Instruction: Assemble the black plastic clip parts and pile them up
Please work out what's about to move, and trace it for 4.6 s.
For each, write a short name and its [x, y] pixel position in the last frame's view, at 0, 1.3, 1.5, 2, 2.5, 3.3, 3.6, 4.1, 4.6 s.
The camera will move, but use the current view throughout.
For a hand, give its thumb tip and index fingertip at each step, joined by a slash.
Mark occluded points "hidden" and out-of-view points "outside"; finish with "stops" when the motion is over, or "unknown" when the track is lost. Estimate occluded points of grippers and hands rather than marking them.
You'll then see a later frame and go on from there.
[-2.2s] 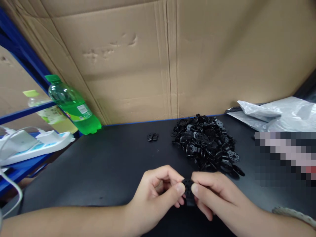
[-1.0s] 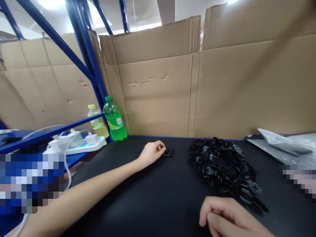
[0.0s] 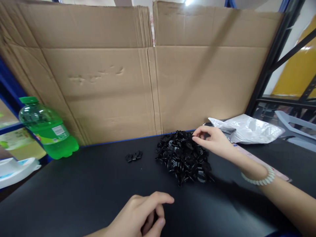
black plastic clip: [201, 137] [161, 214] [163, 204] [161, 201] [164, 206] [164, 208] [163, 206] [163, 202] [121, 159]
left hand: [162, 219]/[175, 205] [161, 220]/[171, 205] [166, 211]/[161, 202] [164, 194]/[157, 199] [164, 201]/[162, 211] [165, 202]/[160, 215] [161, 198]/[156, 213] [162, 196]/[159, 203] [129, 154]/[129, 150]
right hand: [193, 138]/[193, 139] [166, 226]/[154, 201] [168, 225]/[165, 204] [162, 209]/[164, 204] [161, 207]/[171, 213] [161, 208]/[170, 212] [160, 225]/[165, 232] [159, 224]/outside [163, 226]/outside

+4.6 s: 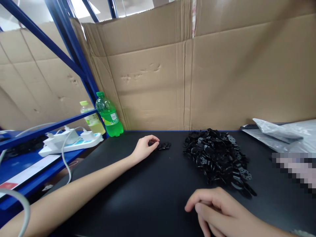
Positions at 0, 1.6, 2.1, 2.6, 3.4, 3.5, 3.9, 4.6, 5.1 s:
black plastic clip: hidden [240, 180] [242, 153] [195, 187] [194, 193] [194, 193] [195, 197] [196, 198] [176, 158]
left hand: [160, 140]/[160, 138] [195, 231]/[215, 232] [190, 211]/[200, 209] [198, 191]/[194, 185] [192, 191]/[191, 198] [192, 191]/[192, 198] [195, 193]/[194, 200] [194, 195]/[195, 202] [176, 158]/[178, 154]
right hand: [191, 206]/[187, 216] [246, 181]/[243, 181] [239, 148]/[241, 152] [201, 201]/[198, 200] [193, 189]/[196, 197] [192, 192]/[199, 204] [194, 195]/[201, 212] [196, 195]/[205, 217] [192, 193]/[188, 188]

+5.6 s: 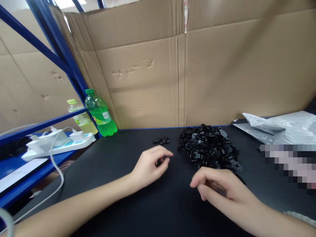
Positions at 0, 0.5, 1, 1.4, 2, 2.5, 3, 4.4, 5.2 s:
black plastic clip: hidden hidden [215, 149] [195, 193] [188, 188] [188, 192] [189, 192] [159, 147] [159, 147]
left hand: [168, 159]/[173, 158] [181, 192]/[193, 192] [181, 185]/[193, 179] [190, 206]/[189, 184] [191, 198]/[185, 187] [193, 195]/[186, 188] [193, 196]/[186, 191] [169, 166]/[172, 165] [180, 190]/[188, 190]
right hand: [199, 183]/[196, 190] [221, 148]/[213, 147] [215, 147]/[214, 148] [190, 183]/[194, 185] [191, 185]/[190, 191] [186, 191]/[194, 197] [187, 186]/[194, 198] [214, 152]/[210, 158] [217, 144]/[218, 147]

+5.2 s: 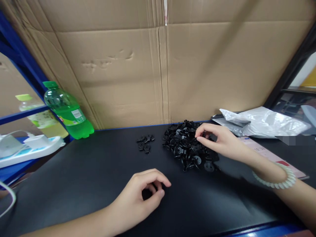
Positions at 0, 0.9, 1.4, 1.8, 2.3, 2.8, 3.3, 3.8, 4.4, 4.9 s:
black plastic clip: [203, 136] [169, 181] [171, 183] [171, 188] [171, 191] [171, 191] [171, 185] [150, 153] [144, 149] [147, 150]
left hand: [163, 190]/[171, 188] [170, 179]/[167, 175] [171, 189]/[166, 179] [170, 191]/[170, 178] [171, 193]/[172, 183] [171, 191]/[172, 183] [170, 187]/[171, 173] [148, 150]/[150, 146] [143, 144]/[145, 142] [158, 182]/[170, 172]
right hand: [197, 139]/[198, 142] [174, 184]/[174, 186] [170, 191]/[178, 188] [171, 186]/[177, 198] [172, 185]/[183, 202] [171, 183]/[183, 199] [170, 175]/[177, 191] [169, 186]/[167, 188] [173, 198]/[170, 203] [215, 155]/[213, 156]

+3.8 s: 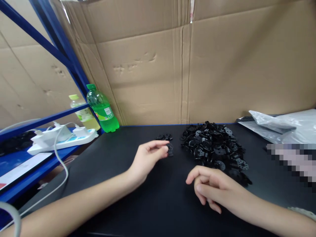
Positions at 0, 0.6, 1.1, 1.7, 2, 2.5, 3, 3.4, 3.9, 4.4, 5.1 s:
black plastic clip: [169, 150] [163, 146] [166, 147] stops
black plastic clip: hidden hidden hidden hidden [246, 166] [243, 157] [194, 179] [194, 181] [192, 182] [194, 187] [195, 188]
left hand: [169, 147]/[169, 143] [163, 141]/[164, 140] [178, 179]/[191, 172] [174, 182]/[190, 173] [175, 182]/[190, 175] [182, 178]/[190, 172] [193, 181]/[186, 171] [194, 192]/[186, 187] [191, 194]/[187, 168] [197, 192]/[189, 190] [198, 192]/[188, 190]
right hand: [190, 185]/[188, 186] [194, 198]/[191, 202] [245, 162]/[242, 162] [253, 172]/[255, 171] [251, 171]/[269, 179] [231, 147]/[233, 151] [205, 180]/[201, 183] [198, 193]/[190, 169] [194, 204]/[188, 180] [194, 187]/[193, 188] [194, 185]/[192, 190]

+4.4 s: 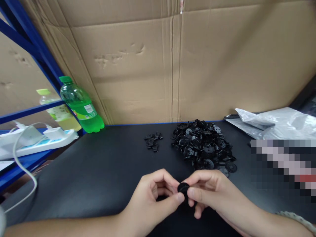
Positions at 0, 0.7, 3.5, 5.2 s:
black plastic clip: [183, 192] [184, 193] [155, 148] [155, 148]
left hand: [186, 196]/[178, 195] [187, 196]/[178, 194] [176, 203]/[191, 203] [179, 197]/[188, 186]

